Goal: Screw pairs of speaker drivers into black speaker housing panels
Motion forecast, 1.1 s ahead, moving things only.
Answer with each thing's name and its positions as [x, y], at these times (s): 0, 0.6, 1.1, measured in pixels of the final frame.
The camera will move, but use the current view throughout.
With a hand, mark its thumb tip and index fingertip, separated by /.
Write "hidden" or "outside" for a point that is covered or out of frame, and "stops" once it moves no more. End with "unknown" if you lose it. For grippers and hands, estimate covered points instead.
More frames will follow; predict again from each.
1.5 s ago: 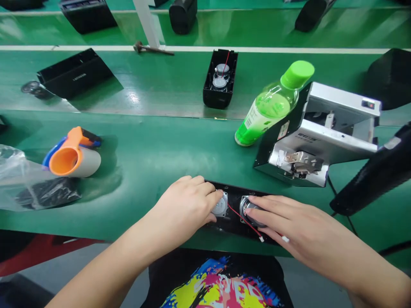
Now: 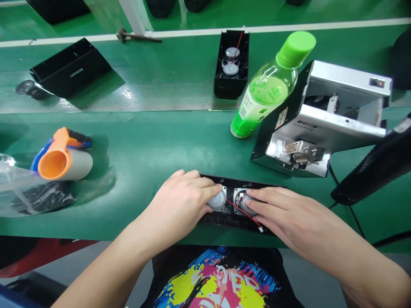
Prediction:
left hand: [209, 203]/[219, 192] [210, 206]/[219, 192] [219, 203]/[221, 189]
right hand: [259, 215]/[246, 207] [257, 214]/[244, 207] [339, 218]/[356, 169]

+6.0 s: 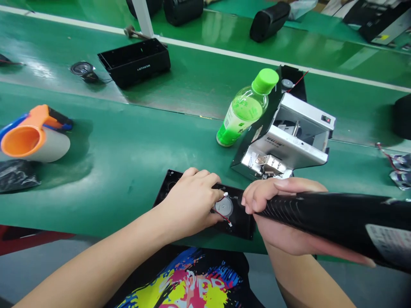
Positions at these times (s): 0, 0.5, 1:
left hand: [222, 217]/[220, 201] [223, 220]/[228, 198] [225, 215]/[224, 217]

